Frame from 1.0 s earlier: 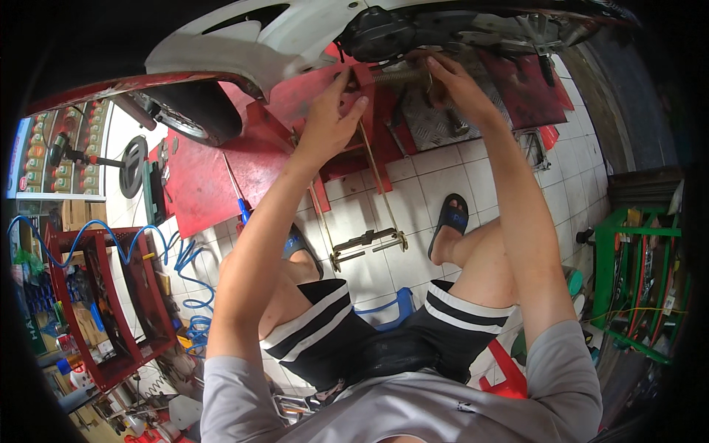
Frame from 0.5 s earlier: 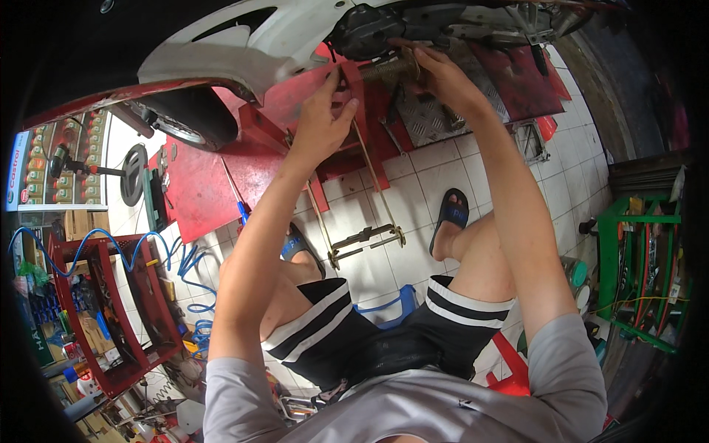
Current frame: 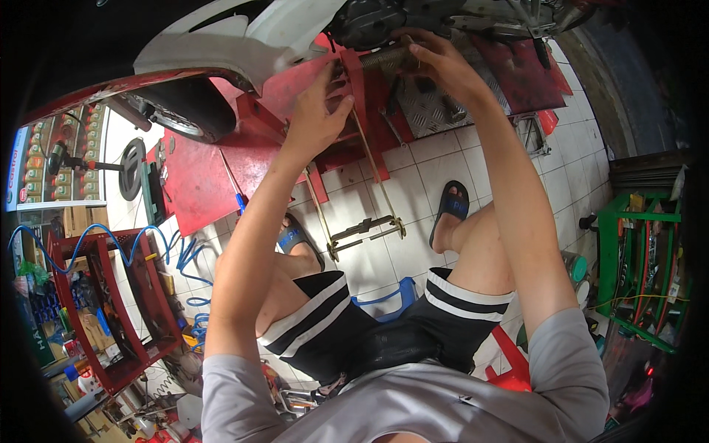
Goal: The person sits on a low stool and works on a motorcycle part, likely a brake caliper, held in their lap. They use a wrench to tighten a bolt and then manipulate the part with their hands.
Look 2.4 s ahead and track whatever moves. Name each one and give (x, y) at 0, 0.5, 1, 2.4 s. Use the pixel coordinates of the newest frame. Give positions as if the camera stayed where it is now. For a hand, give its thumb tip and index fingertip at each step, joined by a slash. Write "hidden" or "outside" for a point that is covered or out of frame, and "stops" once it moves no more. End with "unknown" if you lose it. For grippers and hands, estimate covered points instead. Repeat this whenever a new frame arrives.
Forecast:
small metal wrench: (418, 62) (421, 65) (463, 77) hidden
left hand: (351, 97)/(336, 62) (352, 97)/(335, 62) (342, 104)/(332, 75) (212, 270)/(211, 242)
right hand: (409, 44)/(395, 35) (409, 44)/(398, 42) (449, 77)/(444, 65) (397, 366)/(395, 340)

